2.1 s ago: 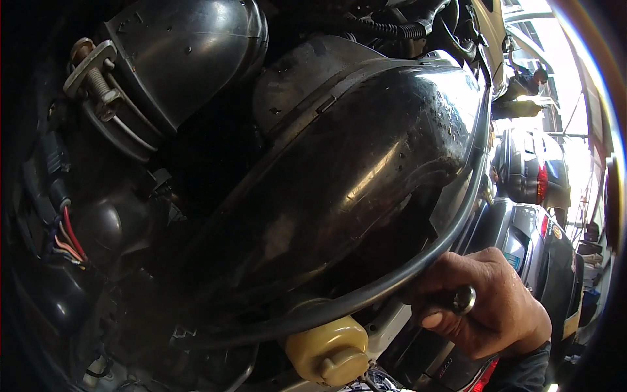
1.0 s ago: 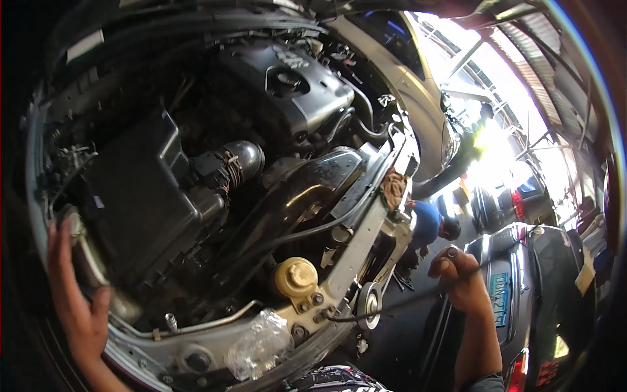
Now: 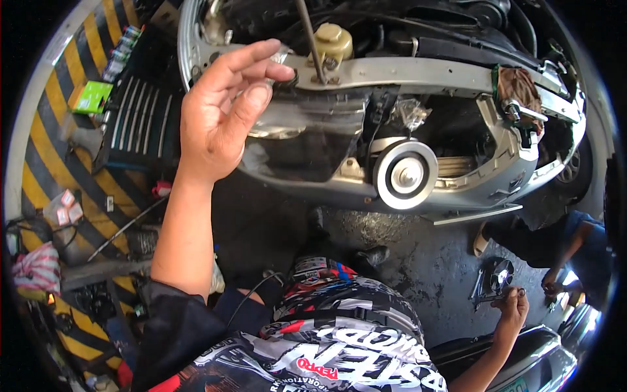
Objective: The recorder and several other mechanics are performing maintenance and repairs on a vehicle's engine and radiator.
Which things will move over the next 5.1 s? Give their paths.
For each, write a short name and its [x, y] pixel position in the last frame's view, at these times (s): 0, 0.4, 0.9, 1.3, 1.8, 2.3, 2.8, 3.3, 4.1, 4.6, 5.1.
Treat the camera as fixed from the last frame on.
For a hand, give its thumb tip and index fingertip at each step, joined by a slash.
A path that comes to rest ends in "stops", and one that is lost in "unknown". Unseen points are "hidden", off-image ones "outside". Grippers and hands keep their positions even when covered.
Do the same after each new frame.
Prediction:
small combination wrench: [517, 293] [487, 284] [344, 270] [376, 224] [424, 183] [473, 110] [507, 65] [547, 48] [486, 46] [503, 49] [552, 47]
chrome ratchet handle: [527, 113] [527, 113] [527, 113] [527, 113] [527, 113] [513, 113] [544, 80] [567, 54] [551, 36] hidden [569, 68]
left hand: [260, 90]/[272, 47] [200, 176]/[201, 143] [336, 282]/[344, 267] [393, 230]/[398, 227] [445, 185]/[445, 186] [492, 125]/[483, 128] [524, 81]/[509, 78] [560, 66]/[543, 61] [496, 52]/[475, 47] [509, 54]/[496, 48] [565, 63]/[541, 51]
right hand: [516, 288]/[507, 292] [476, 283]/[477, 285] [328, 285]/[336, 270] [480, 252]/[482, 238] [537, 183]/[537, 170] [507, 122]/[507, 107] [536, 89]/[535, 71] [567, 62]/[558, 56] [539, 24]/[536, 21] unknown

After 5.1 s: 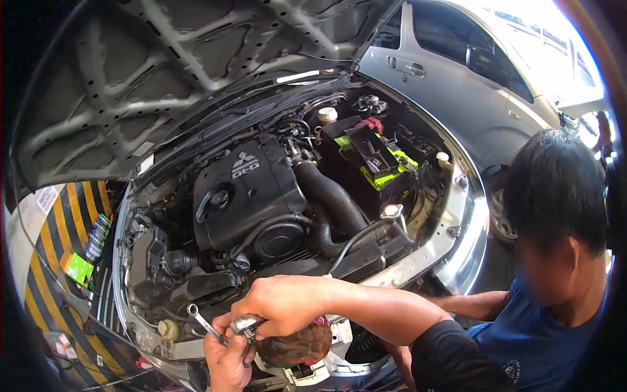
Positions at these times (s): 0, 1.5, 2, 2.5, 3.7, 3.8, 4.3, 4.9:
small combination wrench: [211, 329] [218, 347] [211, 319] [187, 341] [194, 342] [191, 344] [189, 369] [199, 342]
chrome ratchet handle: [255, 322] [380, 139] [269, 242] [215, 317] [232, 317] [226, 317] [367, 117] [373, 133]
chrome socket extension: hidden hidden [255, 221] [212, 327] [223, 328] [218, 334] hidden hidden
short chrome socket: hidden [243, 357] [225, 353] [202, 346] [212, 350] [210, 353] [216, 352] [221, 350]
left hand: [236, 329]/[236, 316] [231, 352]/[240, 351] [227, 319]/[240, 309] [203, 338]/[213, 327] [216, 342]/[221, 335] [216, 347]/[220, 340] [205, 363]/[207, 352] [221, 359]/[211, 337]
right hand: [265, 332]/[242, 323] [380, 146]/[389, 143] [266, 228]/[255, 211] [224, 335]/[213, 313] [226, 335]/[222, 317] [219, 334]/[217, 317] [363, 119]/[375, 115] [370, 143]/[372, 138]

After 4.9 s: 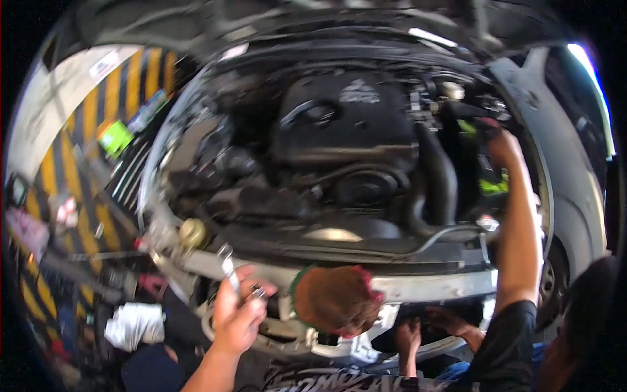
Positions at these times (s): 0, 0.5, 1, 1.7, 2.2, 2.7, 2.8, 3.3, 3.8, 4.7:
small combination wrench: [232, 274] [193, 312] [171, 319] [172, 304] [151, 234] [216, 224] [220, 226] [227, 222] [230, 226] [230, 229]
chrome ratchet handle: [495, 140] [264, 267] [191, 329] [167, 320] [192, 242] [212, 234] [213, 236] [217, 240] stops
short chrome socket: [257, 293] [221, 320] [186, 325] hidden hidden hidden hidden hidden hidden hidden
left hand: [253, 306]/[248, 272] [217, 332]/[218, 311] [183, 329]/[187, 320] [178, 308]/[183, 312] [149, 236]/[158, 230] [205, 237]/[217, 242] [208, 238]/[218, 244] [218, 230]/[227, 243] [221, 232]/[227, 246] [220, 233]/[232, 245]
right hand: [486, 147]/[488, 143] [275, 273]/[254, 252] [198, 334]/[187, 320] [164, 343]/[180, 326] [187, 240]/[198, 239] [209, 234]/[217, 231] [209, 234]/[218, 231] [208, 233]/[219, 231] [215, 225]/[223, 211] [213, 227]/[220, 220]

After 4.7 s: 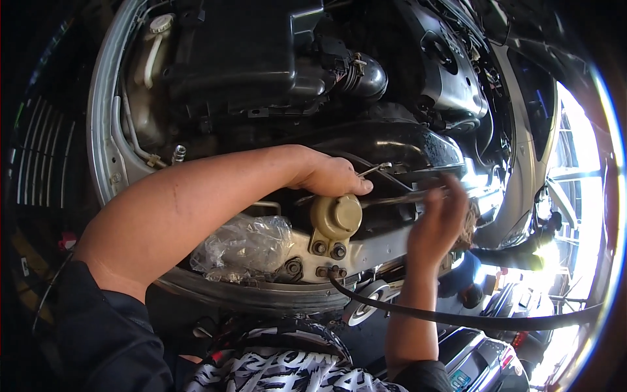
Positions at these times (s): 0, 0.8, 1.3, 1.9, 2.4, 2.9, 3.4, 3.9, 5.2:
chrome ratchet handle: [384, 201] [376, 202] [386, 199] [386, 199] [367, 207] [391, 198] [363, 204] [388, 200] [391, 199]
right hand: [430, 188]/[439, 177] [395, 202]/[403, 186] [428, 182]/[440, 169] [427, 185]/[435, 171] [385, 204]/[393, 186] [433, 183]/[438, 171] [394, 198]/[399, 186] [427, 183]/[431, 169] [418, 188]/[423, 171]

